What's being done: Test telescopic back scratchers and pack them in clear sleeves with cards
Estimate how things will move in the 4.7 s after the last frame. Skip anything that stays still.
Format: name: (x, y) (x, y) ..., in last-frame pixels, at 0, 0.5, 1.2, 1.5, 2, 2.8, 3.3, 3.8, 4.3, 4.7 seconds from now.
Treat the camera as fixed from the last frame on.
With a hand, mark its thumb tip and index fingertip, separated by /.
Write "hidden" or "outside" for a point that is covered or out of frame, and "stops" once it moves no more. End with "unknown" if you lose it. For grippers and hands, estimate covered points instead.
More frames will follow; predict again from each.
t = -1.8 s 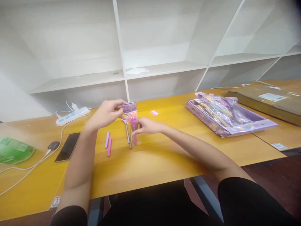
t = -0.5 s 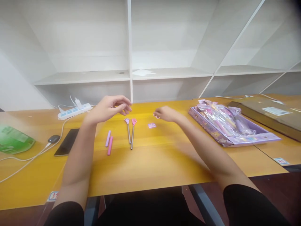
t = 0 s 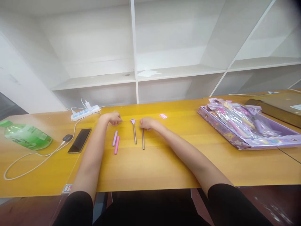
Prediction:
pink telescopic back scratcher: (143, 136) (131, 144) (132, 137) (143, 121) (197, 86) (171, 75) (163, 78) (154, 87) (150, 92) (149, 96)
pink handle grip: (117, 145) (117, 145) (115, 148) (133, 113) (129, 101) (121, 97) (117, 95) (115, 98) (116, 101) (122, 103)
left hand: (124, 124)/(120, 124) (122, 121)/(120, 121) (125, 117)/(120, 120) (139, 111)/(128, 120) (133, 100)/(135, 102) (124, 98)/(130, 95) (120, 96)/(126, 93) (118, 98)/(124, 94) (119, 101)/(125, 99) (124, 103)/(130, 103)
right hand: (139, 130)/(141, 127) (121, 138)/(123, 140) (124, 143)/(125, 146) (138, 122)/(134, 127) (195, 68)/(168, 85) (195, 63)/(179, 71) (182, 69)/(185, 70) (175, 74)/(178, 72) (177, 75)/(172, 84) (169, 83)/(163, 92)

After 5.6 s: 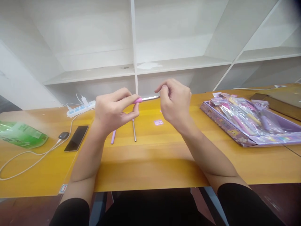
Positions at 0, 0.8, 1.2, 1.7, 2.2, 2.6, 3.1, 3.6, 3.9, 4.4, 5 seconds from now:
pink telescopic back scratcher: (151, 98) (142, 96) (141, 99) (141, 99) (142, 96) (151, 75) (153, 71) (152, 68) (152, 70) (143, 83) (136, 93)
pink handle grip: (131, 102) (116, 99) (118, 103) (112, 103) (111, 100) (73, 86) (70, 83) (70, 78) (72, 80) (106, 90) (107, 92)
left hand: (132, 102)/(139, 101) (124, 100)/(126, 100) (134, 101)/(132, 100) (139, 100)/(133, 102) (134, 97)/(130, 98) (93, 82)/(91, 85) (98, 80)/(94, 84) (93, 77)/(84, 80) (95, 79)/(84, 85) (125, 87)/(117, 92) (130, 94)/(128, 98)
right hand: (164, 87)/(156, 95) (155, 97)/(154, 96) (147, 99)/(146, 100) (144, 99)/(146, 101) (154, 92)/(151, 97) (212, 63)/(207, 73) (215, 66)/(211, 68) (216, 64)/(213, 67) (218, 67)/(216, 68) (168, 79)/(165, 82) (148, 97)/(145, 97)

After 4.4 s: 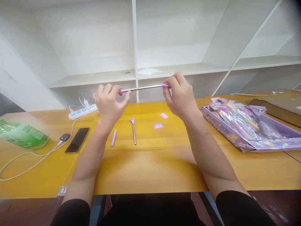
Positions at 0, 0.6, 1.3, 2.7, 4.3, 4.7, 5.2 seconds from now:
pink telescopic back scratcher: (143, 88) (136, 97) (140, 98) (153, 73) (162, 71) (161, 70) (138, 99)
pink handle grip: (108, 94) (109, 95) (110, 95) (47, 84) (57, 85) (66, 88) (101, 106)
left hand: (127, 91)/(119, 95) (131, 98)/(128, 101) (136, 99)/(139, 97) (78, 84)/(77, 84) (91, 82)/(92, 81) (102, 82)/(102, 82) (141, 97)/(142, 98)
right hand: (166, 84)/(164, 87) (148, 101)/(145, 101) (150, 101)/(146, 101) (240, 63)/(225, 68) (241, 74)/(226, 64) (231, 61)/(221, 58) (151, 97)/(144, 102)

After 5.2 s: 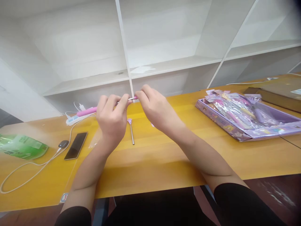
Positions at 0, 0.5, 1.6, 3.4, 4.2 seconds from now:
pink telescopic back scratcher: (129, 100) (130, 104) (132, 100) (152, 71) (147, 72)
pink handle grip: (91, 111) (94, 102) (95, 100) (27, 96) (23, 97)
left hand: (131, 98)/(132, 98) (132, 105)/(131, 105) (130, 101)/(130, 99) (66, 89)/(67, 88) (63, 91)/(63, 87)
right hand: (141, 97)/(136, 103) (148, 110)/(141, 112) (140, 102)/(140, 104) unknown

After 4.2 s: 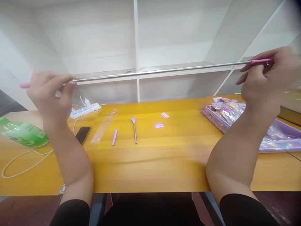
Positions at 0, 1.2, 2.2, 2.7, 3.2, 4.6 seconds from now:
pink telescopic back scratcher: (160, 72) (139, 97) (168, 87) (165, 89) (161, 92) (186, 88)
pink handle grip: (38, 84) (101, 100) hidden hidden hidden (171, 110)
clear plastic sleeve: (104, 126) hidden (106, 124) (105, 125) (84, 93) (152, 92)
left hand: (76, 82)/(76, 79) (137, 98)/(139, 97) (117, 120)/(110, 120) (111, 121)/(109, 119) (93, 97)/(87, 98) (142, 120)/(140, 117)
right hand: (255, 73)/(243, 63) (157, 96)/(147, 96) (162, 85)/(163, 88) (159, 88)/(161, 91) (154, 91)/(158, 96) (174, 71)/(164, 78)

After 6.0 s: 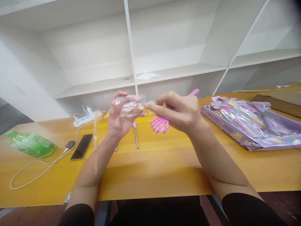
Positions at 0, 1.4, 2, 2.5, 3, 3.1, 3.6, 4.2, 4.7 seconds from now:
pink telescopic back scratcher: (173, 112) (164, 108) (163, 107) (163, 109) (172, 87) (165, 94) (156, 101) (154, 103) (147, 106)
pink handle grip: (190, 96) (168, 122) (165, 123) (164, 127) hidden hidden hidden hidden (164, 117)
clear plastic sleeve: (115, 111) (114, 121) (112, 102) (113, 111) (102, 105) (102, 105) (107, 109) (112, 108) (118, 103)
left hand: (117, 99)/(125, 96) (137, 122)/(134, 102) (92, 90)/(120, 96) (138, 117)/(135, 100) (127, 109)/(123, 93) (127, 110)/(122, 94) (129, 112)/(127, 94) (134, 112)/(129, 93) (134, 99)/(130, 97)
right hand: (155, 106)/(145, 106) (146, 108)/(145, 105) (145, 106)/(155, 105) (145, 106)/(157, 105) (169, 90)/(155, 86) (165, 94)/(151, 90) (153, 105)/(148, 101) (151, 106)/(155, 105) (148, 110)/(154, 103)

